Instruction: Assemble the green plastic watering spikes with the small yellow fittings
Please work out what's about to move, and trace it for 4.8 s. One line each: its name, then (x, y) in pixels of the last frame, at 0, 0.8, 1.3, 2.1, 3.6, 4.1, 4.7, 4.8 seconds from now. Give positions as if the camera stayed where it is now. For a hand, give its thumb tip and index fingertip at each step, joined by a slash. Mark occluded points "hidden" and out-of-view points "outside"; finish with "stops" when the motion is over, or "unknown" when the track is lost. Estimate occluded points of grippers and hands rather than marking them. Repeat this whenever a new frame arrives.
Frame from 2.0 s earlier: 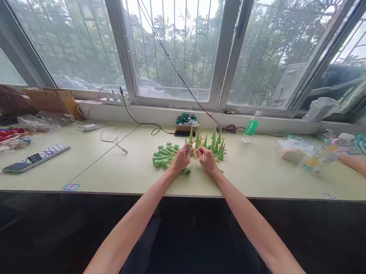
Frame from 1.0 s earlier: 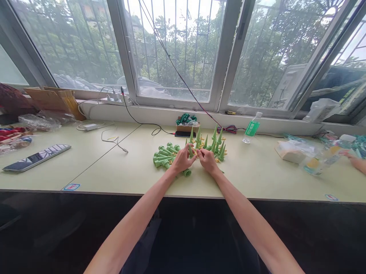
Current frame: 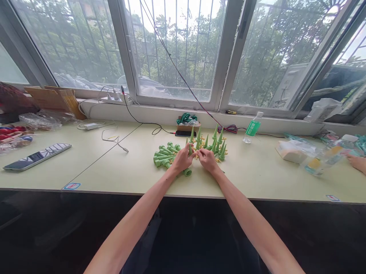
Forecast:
right hand: (197, 151)/(199, 158) (196, 154)/(196, 159) (194, 156)/(199, 162) (193, 158)/(192, 154) (194, 154)/(197, 160) (194, 155)/(194, 159) stops

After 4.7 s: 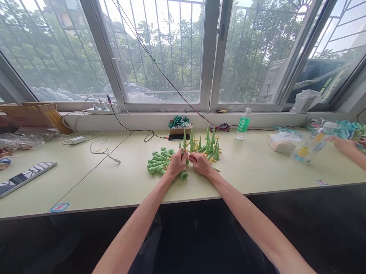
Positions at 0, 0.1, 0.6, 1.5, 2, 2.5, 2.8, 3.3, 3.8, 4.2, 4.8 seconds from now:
left hand: (187, 153)/(187, 155) (187, 153)/(187, 155) (185, 152)/(185, 153) (187, 151)/(187, 153) (184, 151)/(184, 152) (185, 151)/(184, 153) (186, 153)/(184, 154) (187, 156)/(188, 154) (189, 157)/(186, 157) (191, 160)/(185, 158) (190, 160)/(187, 157)
right hand: (190, 158)/(189, 161) (190, 158)/(189, 160) (190, 160)/(187, 156) (191, 159)/(188, 157) (188, 160)/(185, 157) (189, 158)/(186, 155) (190, 156)/(187, 153) (191, 155)/(189, 157) (192, 154)/(193, 159) (191, 155)/(191, 158) (189, 157)/(188, 152)

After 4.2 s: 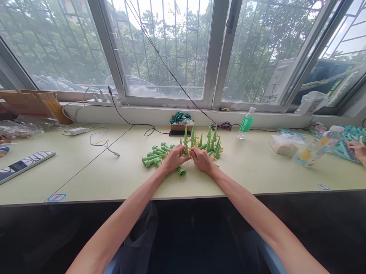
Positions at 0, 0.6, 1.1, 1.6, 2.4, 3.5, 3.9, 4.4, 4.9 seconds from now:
left hand: (191, 157)/(185, 155) (190, 157)/(187, 154) (188, 158)/(190, 150) (189, 157)/(188, 152) (188, 156)/(188, 149) (188, 152)/(181, 138) (188, 152)/(189, 147) stops
right hand: (191, 152)/(191, 155) (189, 154)/(188, 149) (189, 154)/(187, 147) (190, 153)/(186, 147) (189, 152)/(188, 147) (190, 149)/(193, 147) (188, 151)/(193, 149) (187, 153)/(192, 151) (186, 154)/(191, 152)

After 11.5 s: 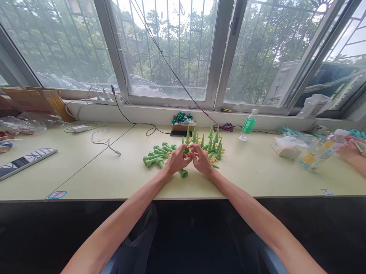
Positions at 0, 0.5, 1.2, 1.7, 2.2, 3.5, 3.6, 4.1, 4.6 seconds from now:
left hand: (191, 156)/(189, 150) (191, 156)/(190, 151) (191, 154)/(186, 148) (192, 155)/(188, 149) (184, 146)/(181, 151) (188, 147)/(185, 156) (188, 147)/(185, 156) (190, 149)/(187, 156) (191, 150)/(188, 157)
right hand: (190, 153)/(189, 148) (191, 153)/(188, 148) (191, 150)/(192, 145) (195, 147)/(193, 149) (202, 144)/(200, 147) (192, 150)/(195, 156) (192, 150)/(195, 156) (193, 150)/(191, 152) (193, 150)/(191, 154)

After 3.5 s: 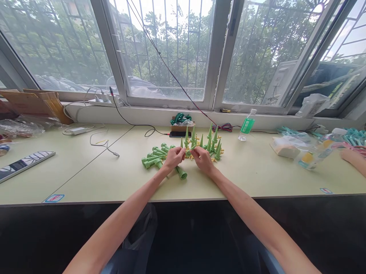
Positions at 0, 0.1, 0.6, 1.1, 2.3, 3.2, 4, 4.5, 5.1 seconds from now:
left hand: (186, 148)/(184, 157) (187, 148)/(184, 157) (189, 150)/(186, 157) (189, 151)/(187, 157) (190, 156)/(186, 161) (190, 157)/(188, 162) (188, 151)/(184, 159) (187, 148)/(184, 143) (191, 152)/(188, 151)
right hand: (191, 150)/(194, 157) (191, 151)/(194, 157) (192, 150)/(190, 153) (192, 151)/(190, 155) (193, 151)/(198, 158) (194, 149)/(197, 157) (192, 150)/(190, 146) stops

